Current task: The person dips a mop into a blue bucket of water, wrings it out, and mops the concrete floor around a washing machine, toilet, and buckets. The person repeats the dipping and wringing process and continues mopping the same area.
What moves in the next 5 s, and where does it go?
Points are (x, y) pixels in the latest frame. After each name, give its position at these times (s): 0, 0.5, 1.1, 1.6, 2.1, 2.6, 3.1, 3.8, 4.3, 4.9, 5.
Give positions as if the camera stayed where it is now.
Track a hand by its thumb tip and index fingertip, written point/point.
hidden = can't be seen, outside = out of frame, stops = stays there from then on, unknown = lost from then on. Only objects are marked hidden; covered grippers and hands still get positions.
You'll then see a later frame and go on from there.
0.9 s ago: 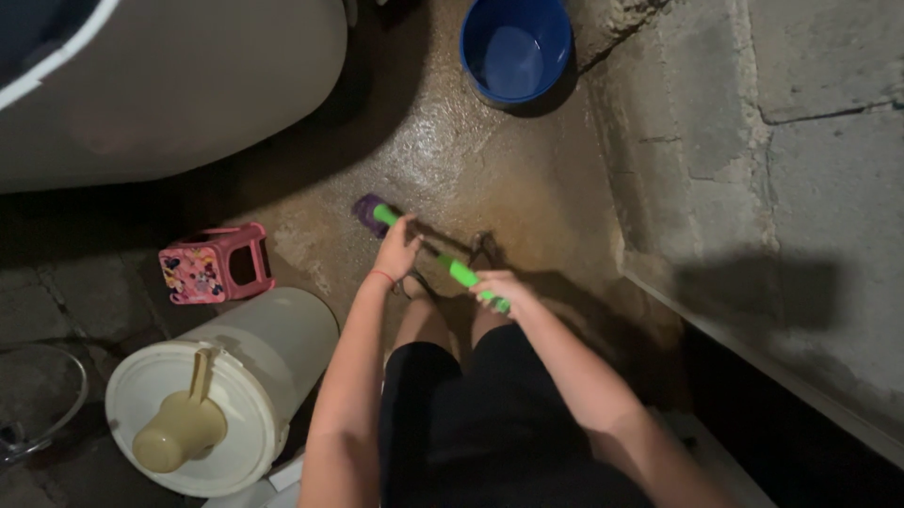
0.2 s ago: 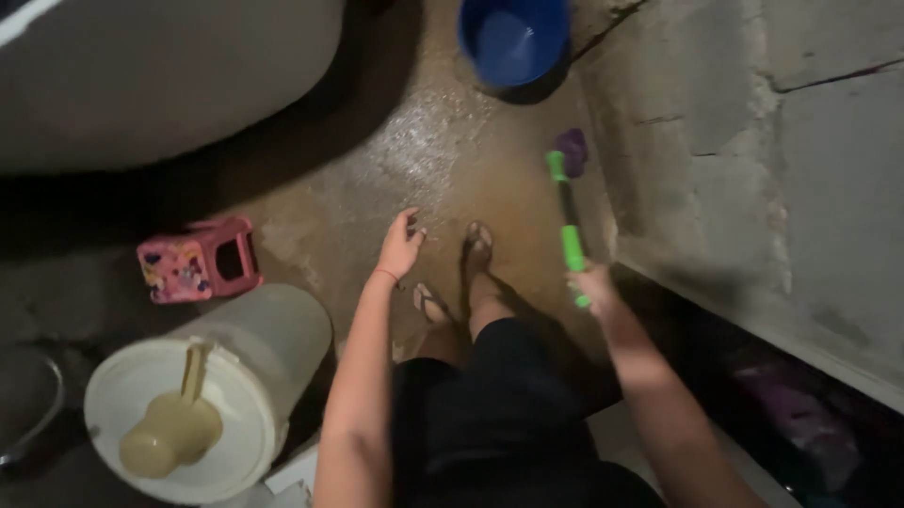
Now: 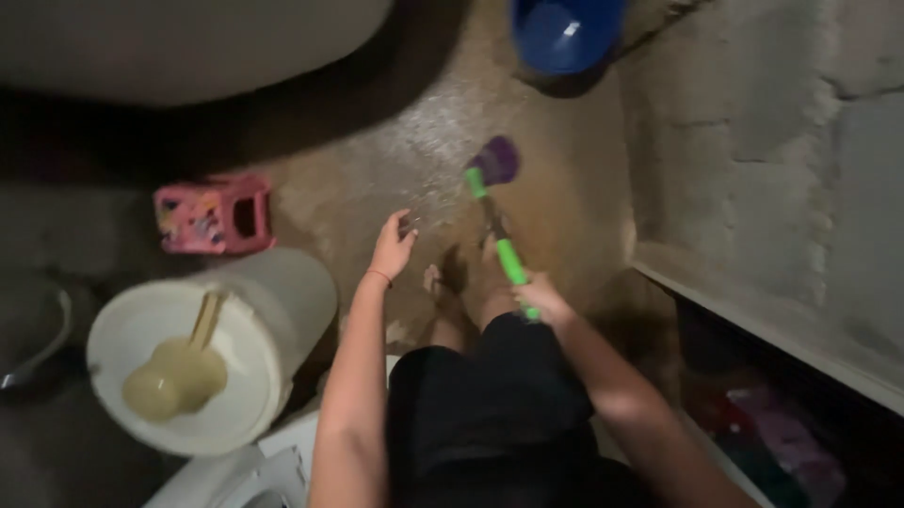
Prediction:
green-handled mop with purple head: (496, 226) (389, 293) (605, 266) (394, 346) (561, 308) (513, 342) (412, 382) (547, 359) (385, 428) (603, 317) (598, 303)
left hand: (415, 232)/(407, 210) (342, 283)/(333, 261) (375, 280)/(369, 258) (374, 340)/(364, 318) (394, 343)/(384, 323) (383, 374)/(373, 355) (367, 389)/(359, 371) (370, 385)/(363, 367) (380, 392)/(373, 373) (383, 375)/(379, 357) (378, 367)/(377, 349)
right hand: (512, 289)/(509, 277) (446, 329)/(440, 317) (591, 312)/(593, 313) (431, 369)/(427, 360) (592, 363)/(592, 352) (532, 408)/(530, 398) (465, 424)/(461, 409) (555, 413)/(559, 409) (427, 453)/(424, 438) (587, 353)/(590, 351) (584, 337)/(587, 336)

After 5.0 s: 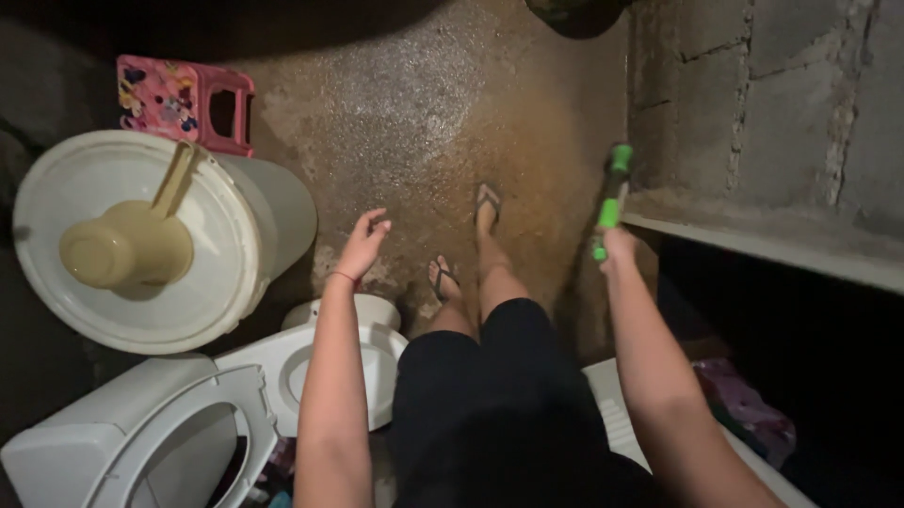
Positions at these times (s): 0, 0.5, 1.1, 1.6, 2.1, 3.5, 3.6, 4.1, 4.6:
green-handled mop with purple head: (614, 195) (422, 164) (612, 72) (444, 34) outside outside outside outside outside
left hand: (388, 225)/(385, 212) (415, 159)/(404, 142) (434, 71)/(425, 52) (316, 34)/(307, 19) outside outside outside outside outside
right hand: (596, 230)/(598, 231) (466, 199)/(460, 189) (605, 129)/(617, 122) (445, 103)/(451, 103) (379, 33)/(383, 40) (454, 37)/(455, 37) (497, 30)/(501, 31) (581, 42)/(586, 63) (465, 38)/(462, 33)

